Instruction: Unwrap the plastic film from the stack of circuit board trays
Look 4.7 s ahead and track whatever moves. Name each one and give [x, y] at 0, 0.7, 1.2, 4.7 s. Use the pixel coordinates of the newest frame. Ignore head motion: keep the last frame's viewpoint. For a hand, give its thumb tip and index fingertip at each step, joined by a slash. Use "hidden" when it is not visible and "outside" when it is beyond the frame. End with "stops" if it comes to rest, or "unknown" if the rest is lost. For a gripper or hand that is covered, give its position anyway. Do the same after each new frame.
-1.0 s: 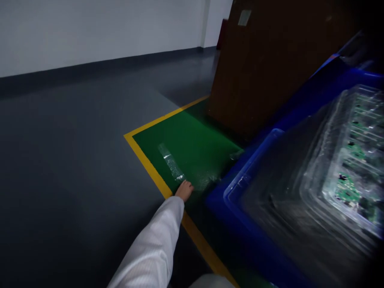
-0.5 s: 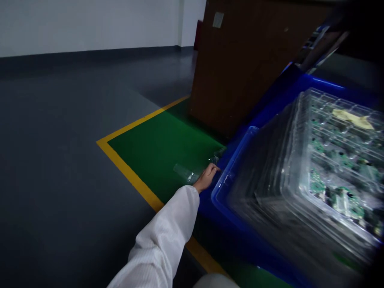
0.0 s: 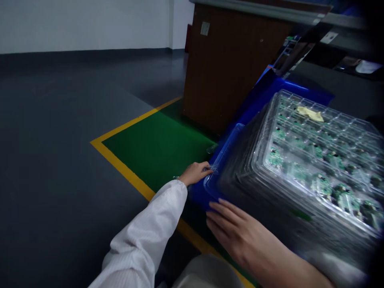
clear plastic film: [212, 170] [196, 218] [203, 266] hidden
left hand: [214, 171]/[210, 171] [189, 220]/[184, 225] [188, 274]/[178, 285] unknown
right hand: [226, 238]/[217, 222] [217, 186]/[220, 189] [224, 262]/[210, 241] unknown

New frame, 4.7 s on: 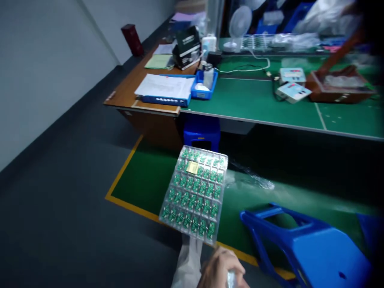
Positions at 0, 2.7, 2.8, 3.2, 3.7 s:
clear plastic film: hidden [199, 145] [203, 151] [243, 158] hidden

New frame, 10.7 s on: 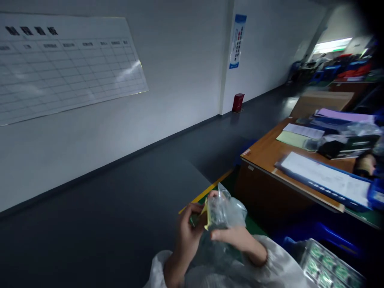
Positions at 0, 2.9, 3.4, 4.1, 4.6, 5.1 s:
clear plastic film: [225, 218] hidden hidden [351, 69] outside outside

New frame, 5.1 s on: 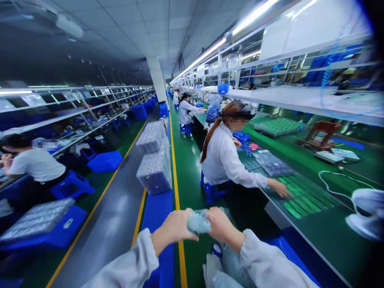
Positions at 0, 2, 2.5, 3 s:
clear plastic film: [201, 222] [165, 116] [169, 113] [167, 109]
left hand: [196, 240]/[193, 222] [165, 115]/[165, 118] [171, 112]/[171, 113] [169, 107]/[169, 109]
right hand: [205, 227]/[203, 226] [168, 115]/[168, 118] [171, 111]/[169, 115] [169, 108]/[170, 110]

